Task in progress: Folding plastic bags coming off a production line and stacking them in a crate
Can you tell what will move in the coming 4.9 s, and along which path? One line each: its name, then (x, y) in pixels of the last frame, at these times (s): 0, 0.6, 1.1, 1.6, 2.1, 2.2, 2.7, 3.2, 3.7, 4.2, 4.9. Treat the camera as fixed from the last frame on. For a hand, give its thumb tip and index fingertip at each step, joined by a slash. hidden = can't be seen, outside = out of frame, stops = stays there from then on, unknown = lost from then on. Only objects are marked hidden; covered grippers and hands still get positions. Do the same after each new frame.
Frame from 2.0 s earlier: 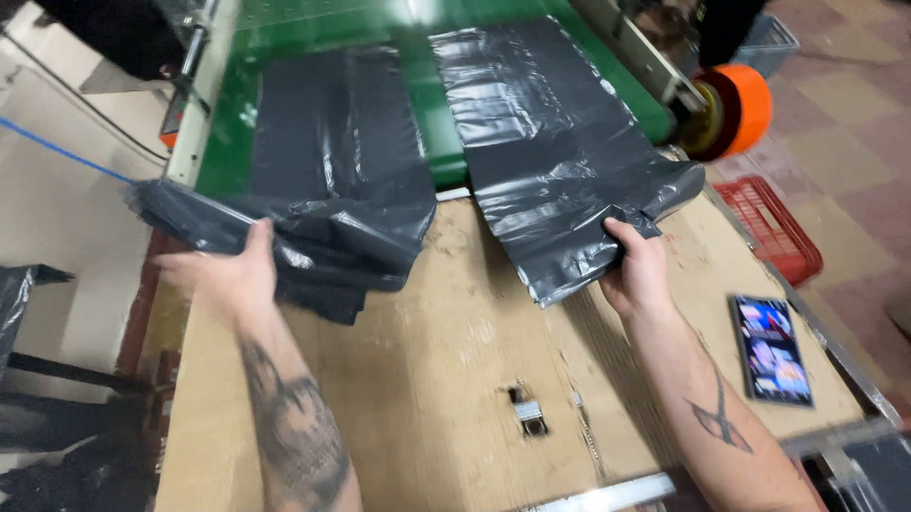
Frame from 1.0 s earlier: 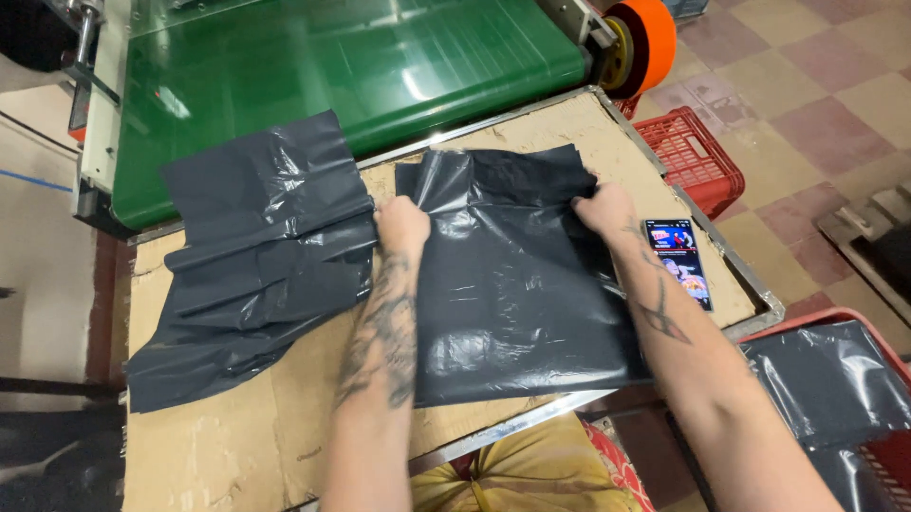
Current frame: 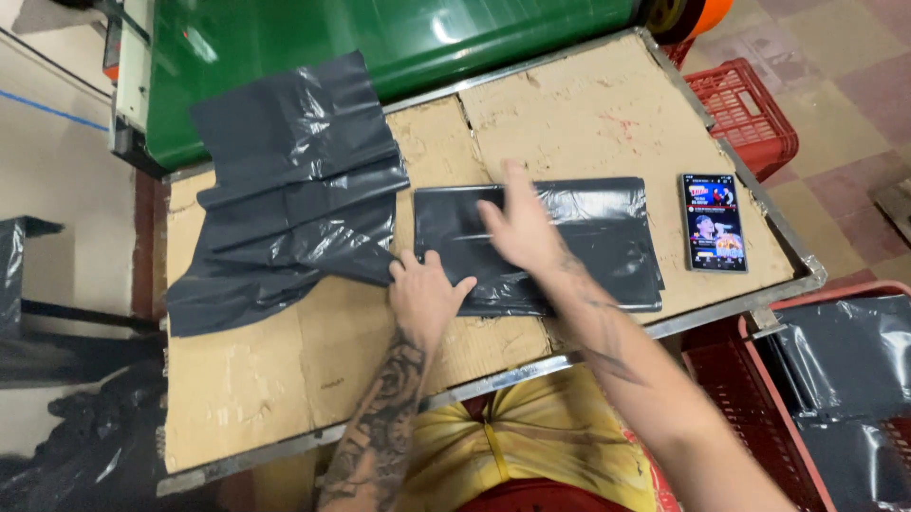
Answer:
black plastic bag: (541, 246) (591, 254) (592, 264) (589, 256) stops
black plastic bag: (292, 192) (292, 192) (292, 192) (282, 203) (331, 315) (332, 309) (341, 407) (369, 271) (338, 301) (357, 307) (386, 295)
left hand: (474, 285)/(429, 262) (657, 320)/(640, 305) (551, 358)/(570, 331) (323, 299)/(323, 271) (263, 471)/(218, 488) (277, 461)/(230, 481) outside (228, 239)/(222, 243) (223, 286)/(220, 285) (332, 293)/(312, 268) (358, 352)/(353, 362)
right hand: (491, 209)/(516, 171) (706, 196)/(679, 185) (542, 240)/(524, 203) (463, 268)/(439, 276) (468, 322)/(475, 310) (461, 352)/(486, 315) (610, 402)/(570, 390) (399, 180)/(417, 174) (421, 214)/(423, 205) (370, 285)/(364, 248) (337, 247)/(353, 232)

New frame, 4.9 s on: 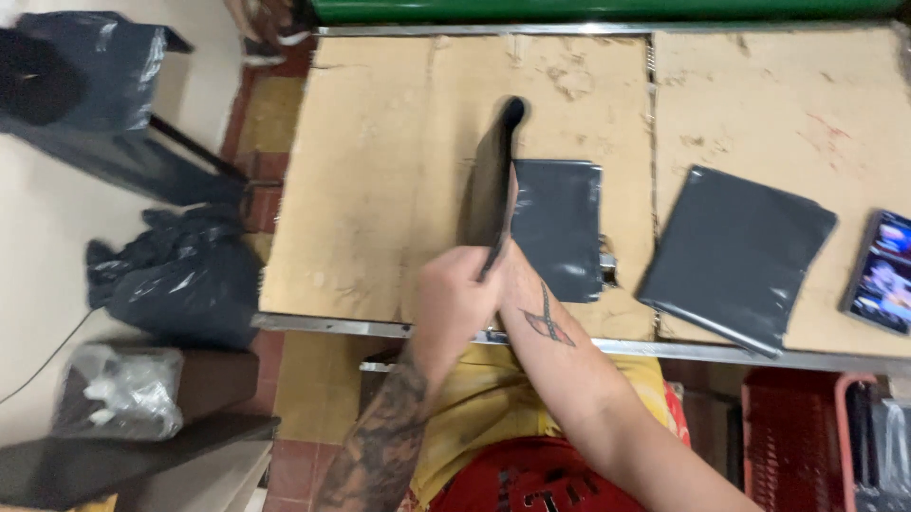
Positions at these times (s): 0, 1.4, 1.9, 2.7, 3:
black plastic bag: (534, 220) (776, 239) (739, 258) (549, 235) (526, 244)
left hand: (500, 266)/(491, 273) (683, 291)/(651, 309) (676, 300)/(642, 272) (530, 262)/(496, 201) (543, 271)/(491, 209)
right hand: (494, 156)/(506, 147) (822, 193)/(821, 189) (773, 227)/(773, 208) (509, 248)/(499, 209) (536, 242)/(545, 174)

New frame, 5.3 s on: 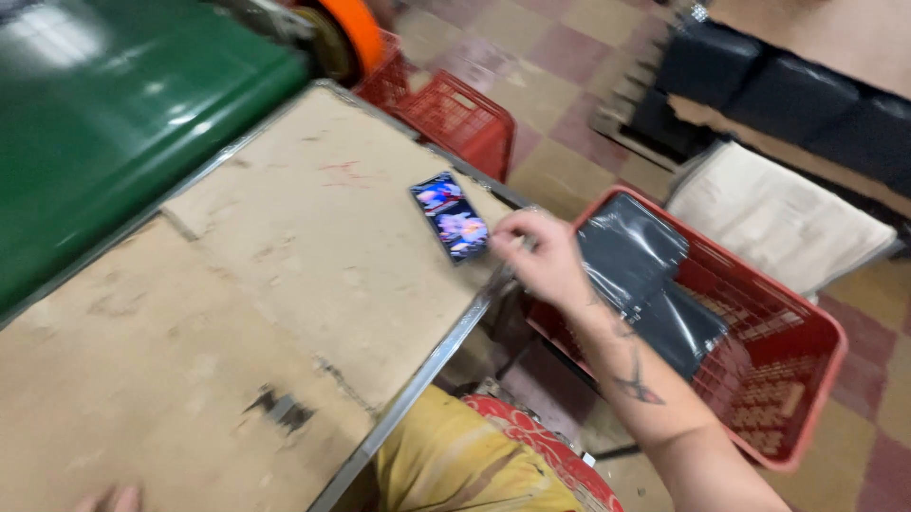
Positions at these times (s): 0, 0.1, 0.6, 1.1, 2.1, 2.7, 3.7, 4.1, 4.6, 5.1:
left hand: (134, 476)/(118, 467) (129, 477)/(109, 474) (106, 442)/(88, 428) (99, 448)/(83, 432) (95, 448)/(79, 433) (101, 448)/(85, 433) (101, 447)/(83, 430) (93, 450)/(80, 433) (95, 448)/(79, 433) (85, 448)/(74, 435)
right hand: (492, 240)/(495, 234) (360, 303)/(361, 293) (214, 339)/(217, 301) (226, 335)/(224, 303) (224, 334)/(222, 301) (197, 341)/(195, 283) (198, 342)/(197, 285) (184, 325)/(177, 270) (186, 303)/(174, 268) (224, 333)/(222, 302)

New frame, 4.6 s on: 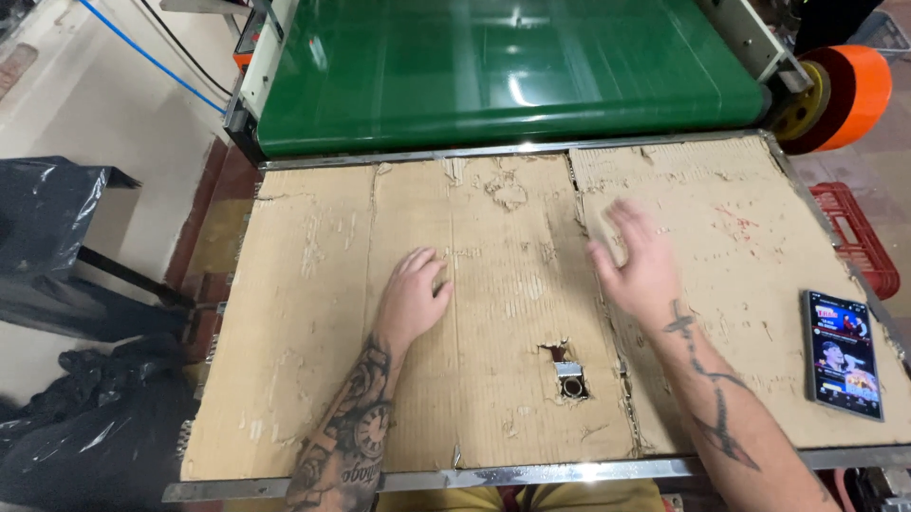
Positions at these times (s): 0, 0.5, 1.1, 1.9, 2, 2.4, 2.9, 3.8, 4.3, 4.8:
black plastic bag: hidden hidden hidden (404, 93) (399, 102) (394, 260) (437, 344) (447, 360) (437, 353) (478, 347)
black plastic bag: hidden hidden hidden (630, 84) (632, 89) (659, 245) stops
left hand: (450, 284)/(444, 265) (449, 279)/(443, 264) (422, 149)/(423, 152) (391, 137)/(385, 143) (390, 133)/(376, 132) (269, 346)/(261, 316) (275, 310)/(289, 311) (302, 387)/(318, 396) (349, 395)/(301, 367) (410, 434)/(411, 422)
right hand: (590, 245)/(605, 215) (565, 278)/(575, 254) (577, 140)/(579, 141) (624, 131)/(631, 137) (641, 149)/(648, 147) (520, 337)/(556, 290) (542, 278)/(544, 276) (552, 359)/(533, 362) (448, 335)/(482, 285) (441, 295)/(460, 278)

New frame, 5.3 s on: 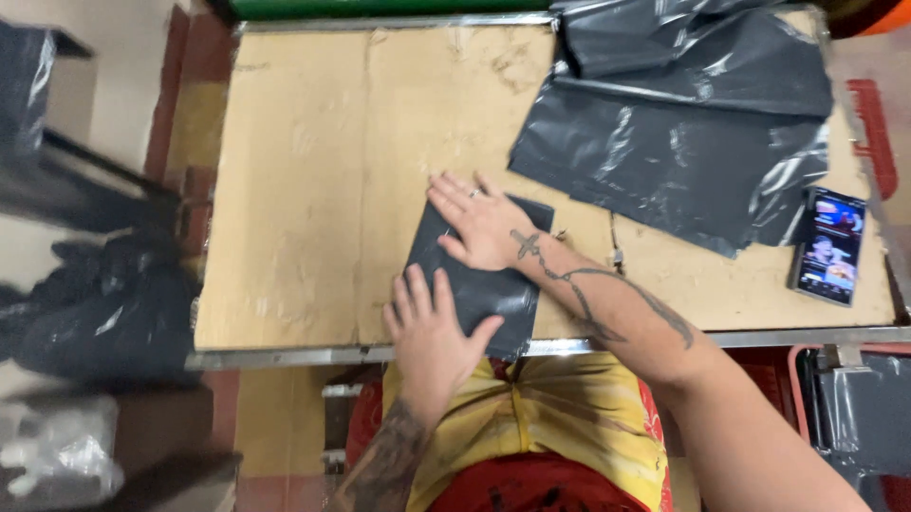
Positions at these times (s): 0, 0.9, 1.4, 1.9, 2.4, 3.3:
black plastic bag: (477, 273) (330, 270) stops
black plastic bag: (683, 121) (753, 81) (649, 259) (626, 258) (650, 269) (620, 243)
left hand: (487, 308)/(428, 268) (675, 181)/(700, 176) (642, 448)/(650, 384) (547, 439)/(549, 417) (602, 409)/(607, 386) (537, 153)/(535, 135)
right hand: (442, 243)/(430, 191) (682, 358)/(658, 355) (727, 403)/(699, 390) (658, 405)/(661, 393) (697, 403)/(683, 380) (740, 199)/(726, 198)

